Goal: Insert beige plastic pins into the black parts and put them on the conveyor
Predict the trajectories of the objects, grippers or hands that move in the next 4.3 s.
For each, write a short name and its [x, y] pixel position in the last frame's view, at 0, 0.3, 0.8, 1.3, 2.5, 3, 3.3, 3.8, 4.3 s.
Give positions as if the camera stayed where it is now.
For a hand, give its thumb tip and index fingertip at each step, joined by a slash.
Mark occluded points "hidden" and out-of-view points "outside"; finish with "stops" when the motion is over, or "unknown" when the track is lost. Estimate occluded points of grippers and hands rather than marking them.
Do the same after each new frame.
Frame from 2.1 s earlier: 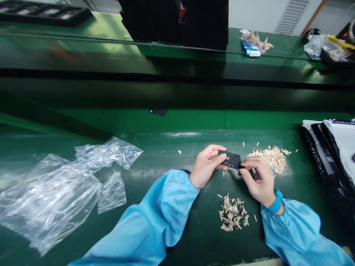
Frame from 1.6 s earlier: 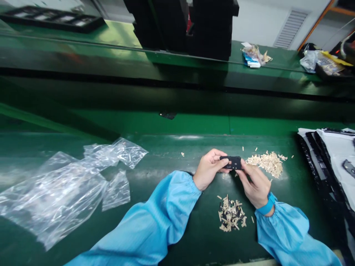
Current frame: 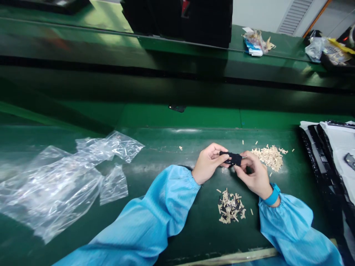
black plastic part: [231, 160] [232, 159] [231, 160] [225, 176] [252, 117] stops
left hand: [232, 156]/[225, 153] [232, 155]/[225, 153] [234, 157]/[227, 154] [229, 148]/[230, 148] [227, 182]/[226, 186] [225, 178]/[222, 188] [225, 179]/[226, 181] [227, 180]/[225, 181] [224, 177]/[225, 180]
right hand: [236, 168]/[239, 155] [236, 167]/[239, 155] [235, 169]/[237, 156] [238, 164]/[242, 168] [231, 177]/[234, 182] [228, 181]/[231, 184] [229, 179]/[231, 183] [229, 178]/[230, 181] [228, 177]/[230, 180]

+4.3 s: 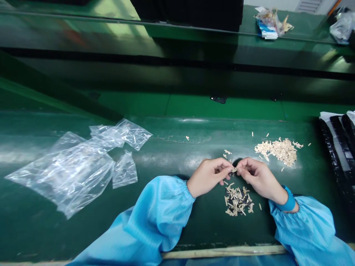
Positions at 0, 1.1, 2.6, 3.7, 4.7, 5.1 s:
left hand: [232, 169]/[232, 172] [231, 167]/[229, 170] [233, 167]/[237, 167] [232, 168]/[237, 168] [228, 160]/[234, 162] [231, 167]/[232, 170]

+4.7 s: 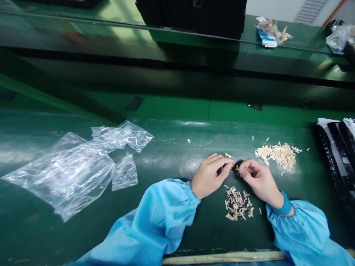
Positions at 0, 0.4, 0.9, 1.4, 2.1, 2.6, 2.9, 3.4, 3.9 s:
black plastic part: [135, 104] [135, 104] [135, 104] [135, 104] [135, 104] [135, 104] [157, 103] [185, 105] [235, 160]
small beige and black pin: [237, 168] [236, 170] [235, 168] [237, 174] [234, 188] [239, 182] [238, 175] hidden hidden
left hand: [229, 164]/[235, 166] [232, 171]/[232, 174] [231, 169]/[232, 173] [234, 174]/[233, 171] [234, 192]/[230, 183] [232, 174]/[229, 168] [180, 115]/[179, 111] [185, 110]/[184, 110] [234, 158]/[223, 163]
right hand: [238, 171]/[240, 173] [237, 172]/[238, 176] [238, 173]/[234, 172] [255, 157]/[250, 157] [235, 189]/[237, 194] [239, 181]/[243, 186] [239, 173]/[240, 178] stops

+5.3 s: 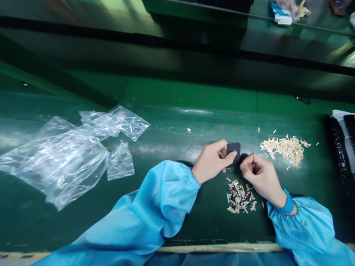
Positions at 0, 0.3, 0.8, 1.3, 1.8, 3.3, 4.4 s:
black plastic part: [234, 154] [233, 154] [233, 154] [234, 155] [236, 154] [240, 156] [242, 157]
left hand: [236, 154]/[226, 158] [236, 153]/[226, 157] [236, 153]/[225, 157] [237, 154]/[225, 157] [237, 153]/[226, 157] [240, 153]/[235, 139] [238, 152]/[232, 145]
right hand: [242, 170]/[243, 171] [241, 168]/[243, 171] [241, 166]/[243, 170] [241, 166]/[244, 169] [241, 165]/[245, 169] [252, 155]/[249, 163] [250, 163]/[249, 167]

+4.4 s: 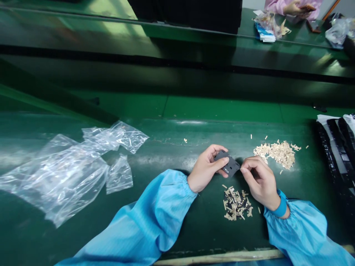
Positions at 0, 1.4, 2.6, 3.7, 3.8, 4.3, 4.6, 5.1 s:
black plastic part: [228, 163] [229, 163] [228, 165] [229, 164] [229, 164] [230, 166] [230, 167] [231, 171]
left hand: [231, 159]/[226, 152] [231, 157]/[222, 155] [233, 161]/[221, 159] [232, 161]/[221, 159] [232, 161]/[221, 159] [234, 163]/[223, 160] [234, 162]/[223, 159] [238, 169]/[227, 163]
right hand: [243, 169]/[242, 173] [237, 173]/[243, 156] [237, 173]/[240, 161] [237, 174]/[241, 164] [238, 174]/[241, 163] [234, 176]/[236, 162] [237, 176]/[238, 151] [240, 165]/[243, 170]

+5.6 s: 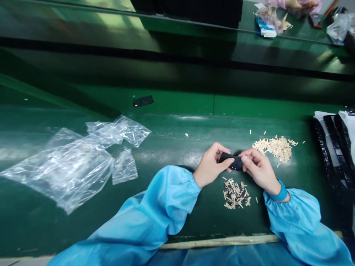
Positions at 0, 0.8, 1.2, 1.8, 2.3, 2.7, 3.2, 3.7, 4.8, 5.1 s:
black plastic part: [232, 162] [242, 115] [249, 97] stops
small beige and black pin: hidden hidden hidden [235, 167] [234, 160] [236, 160] stops
left hand: [236, 160]/[226, 154] [222, 142]/[222, 141] [224, 143]/[224, 142] [236, 160]/[234, 161] [233, 157]/[232, 155] [235, 160]/[234, 159] [232, 161]/[236, 162] [229, 162]/[235, 163] [227, 152]/[230, 155] [226, 154]/[233, 154]
right hand: [243, 155]/[240, 160] [249, 151]/[246, 143] [229, 183]/[228, 185] [235, 167]/[239, 171] [235, 162]/[235, 160] [236, 161]/[237, 164] [236, 160]/[236, 163] [236, 161]/[236, 164] [237, 159]/[238, 162] [238, 159]/[239, 162]

